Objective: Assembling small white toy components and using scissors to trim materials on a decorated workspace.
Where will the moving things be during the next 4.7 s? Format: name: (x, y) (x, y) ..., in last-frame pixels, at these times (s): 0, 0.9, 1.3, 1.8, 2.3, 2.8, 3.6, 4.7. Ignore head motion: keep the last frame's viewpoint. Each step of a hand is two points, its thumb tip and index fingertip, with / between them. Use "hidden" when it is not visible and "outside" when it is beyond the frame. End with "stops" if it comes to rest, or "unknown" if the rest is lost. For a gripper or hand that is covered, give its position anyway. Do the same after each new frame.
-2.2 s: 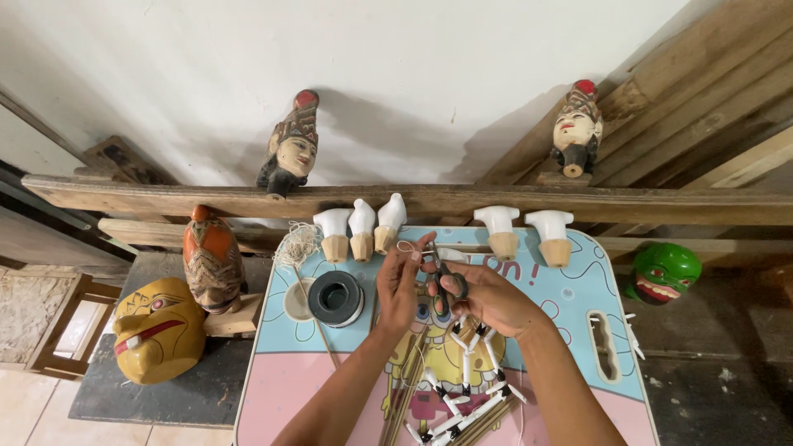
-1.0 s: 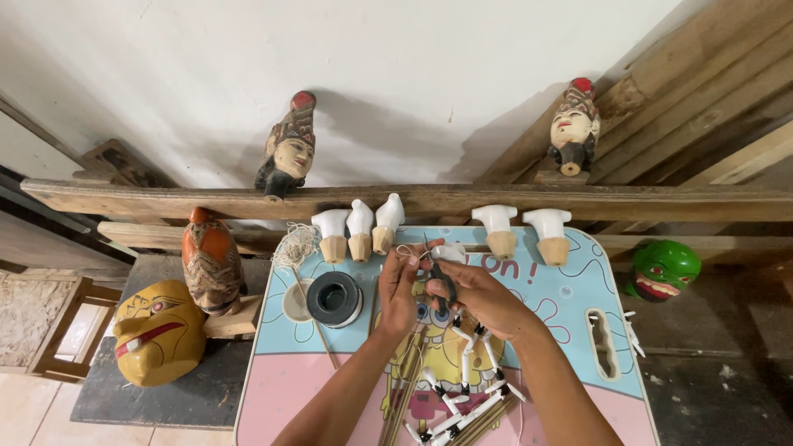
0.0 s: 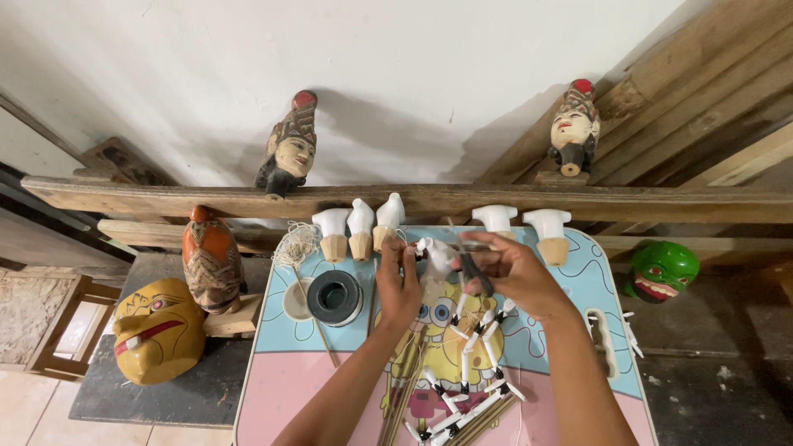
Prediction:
dark-handled scissors: (471, 268) (491, 279) (490, 280) (491, 283) hidden hidden hidden (512, 282)
white puppet torso with arms attached: (437, 260) (436, 260) (436, 261) (440, 285) (439, 287) (447, 299) (418, 306) (406, 311)
white jointed puppet arm with rod: (461, 304) (469, 293) (469, 294) (473, 298) (472, 297) (469, 299) (440, 305) (429, 315)
left hand: (405, 250)/(409, 250) (416, 251)/(417, 253) (416, 253)/(416, 255) (416, 258)/(418, 259) (414, 252)/(411, 251) (451, 285)/(454, 285) (431, 275)/(431, 277) (423, 269)/(426, 272)
right hand: (462, 291)/(459, 235) (494, 293)/(488, 275) (495, 292)/(488, 274) (494, 297)/(484, 279) (479, 275)/(468, 261) (478, 277)/(473, 273) (450, 296)/(452, 277) (446, 303)/(444, 298)

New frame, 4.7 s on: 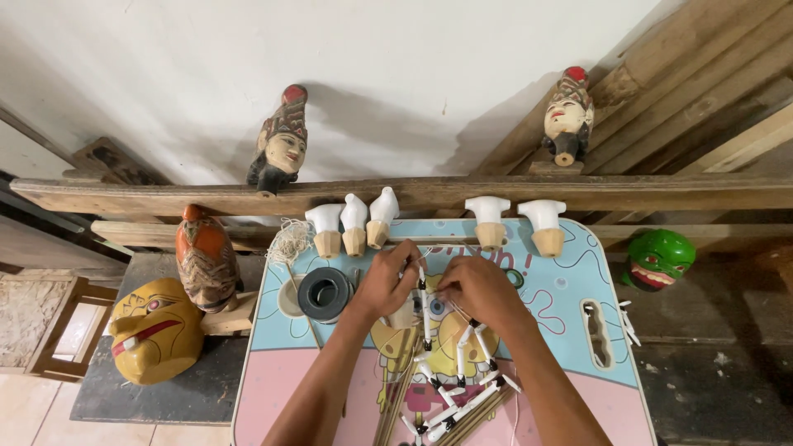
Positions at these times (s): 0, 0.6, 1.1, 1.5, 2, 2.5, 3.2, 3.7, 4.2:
right hand: (442, 298)/(440, 292) (421, 312)/(431, 293) (445, 304)/(446, 293) (458, 283)/(455, 277) (459, 300)/(462, 295) (461, 293)/(467, 296) (468, 285)/(466, 289) (457, 288)/(459, 283) (472, 296)/(467, 288)

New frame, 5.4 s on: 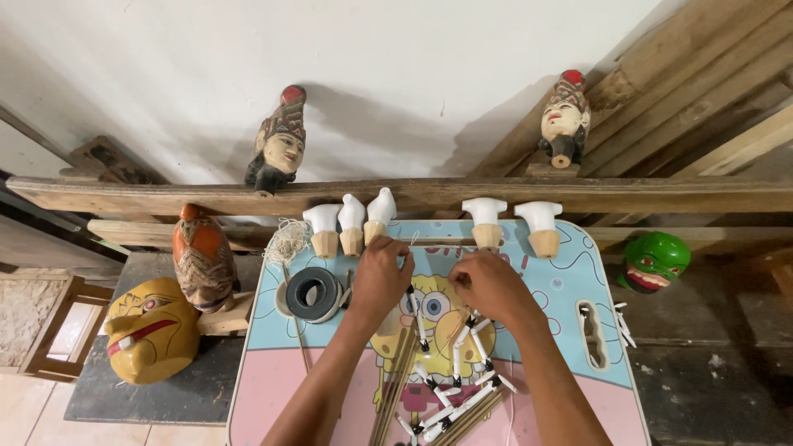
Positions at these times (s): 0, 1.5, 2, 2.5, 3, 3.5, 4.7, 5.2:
white puppet torso with wooden base: (484, 222) (484, 221) (465, 224) (449, 265) (452, 264) stops
left hand: (406, 254)/(407, 257) (425, 262)/(420, 264) (424, 261)/(422, 263) (420, 263)/(419, 258) (420, 264)/(425, 256) (441, 281)/(432, 255) (412, 256)/(425, 255) (414, 257)/(425, 251)
right hand: (455, 283)/(453, 285) (476, 239)/(500, 228) (460, 255)/(480, 241) (438, 291)/(447, 251) (435, 289)/(445, 254) (434, 290)/(451, 257) (438, 283)/(449, 259) (439, 284)/(450, 259)

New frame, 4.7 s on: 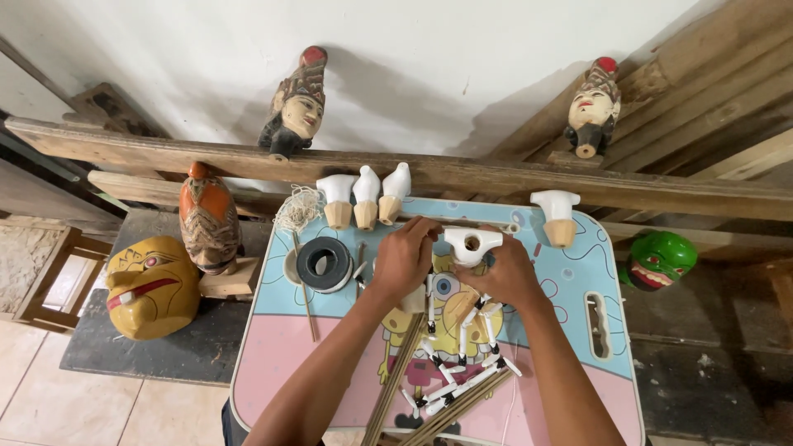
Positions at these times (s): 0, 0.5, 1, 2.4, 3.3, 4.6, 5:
left hand: (427, 235)/(439, 235) (429, 236)/(440, 231) (430, 236)/(442, 230) (362, 295)/(362, 294) (449, 244)/(447, 250) (456, 244)/(463, 242) (478, 255)/(479, 224)
right hand: (451, 265)/(464, 242) (453, 266)/(466, 241) (451, 266)/(465, 236) (453, 272)/(467, 247) (464, 265)/(487, 209) (498, 240)/(492, 238) (506, 234)/(501, 235)

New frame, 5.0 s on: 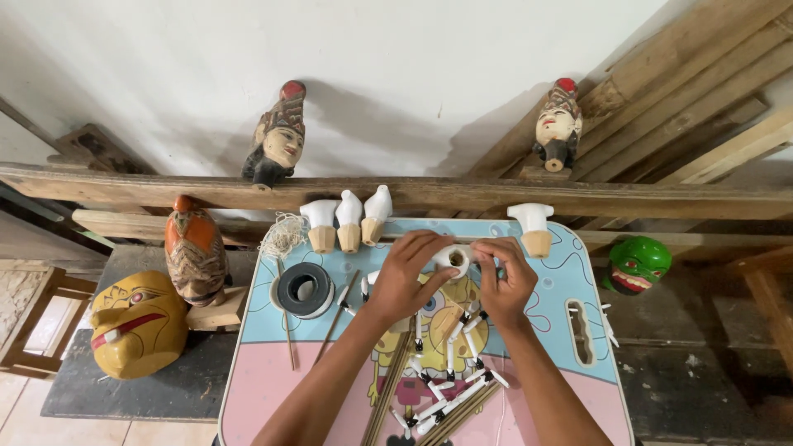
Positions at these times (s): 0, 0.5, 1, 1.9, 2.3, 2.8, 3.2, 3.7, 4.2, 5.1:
white puppet torso with wooden base: (454, 260) (440, 263) (438, 267) (438, 263) (435, 273) stops
left hand: (456, 268)/(455, 238) (434, 253)/(448, 235) (437, 247)/(445, 242) (437, 246)/(439, 251) (440, 249)/(441, 253) (436, 250)/(438, 260) (438, 252)/(440, 260) (449, 260)/(453, 255) (446, 256)/(453, 251) (443, 252)/(450, 251)
right hand: (481, 245)/(476, 247) (468, 243)/(464, 243) (459, 243)/(454, 246) (442, 258)/(449, 234) (440, 256)/(443, 239) (435, 259)/(437, 246) (444, 256)/(442, 252) (453, 255)/(451, 254) (456, 253)/(453, 253) (450, 255)/(448, 248)

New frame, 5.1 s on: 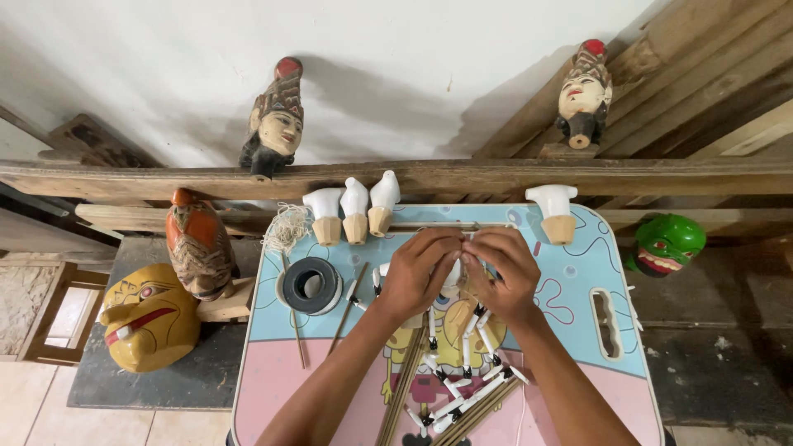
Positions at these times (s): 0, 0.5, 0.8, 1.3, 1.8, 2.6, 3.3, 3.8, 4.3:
white puppet torso with wooden base: (452, 273) (454, 273) (452, 274) (453, 273) (452, 273) (451, 269) (452, 268) (453, 256) (450, 250)
left hand: (458, 249)/(465, 247) (458, 253)/(464, 246) (462, 254)/(464, 251) (462, 253)/(466, 249) (462, 251)/(463, 247) (457, 251)/(460, 249) (458, 252)/(462, 249) (441, 244)/(449, 240) (457, 250)/(453, 235)

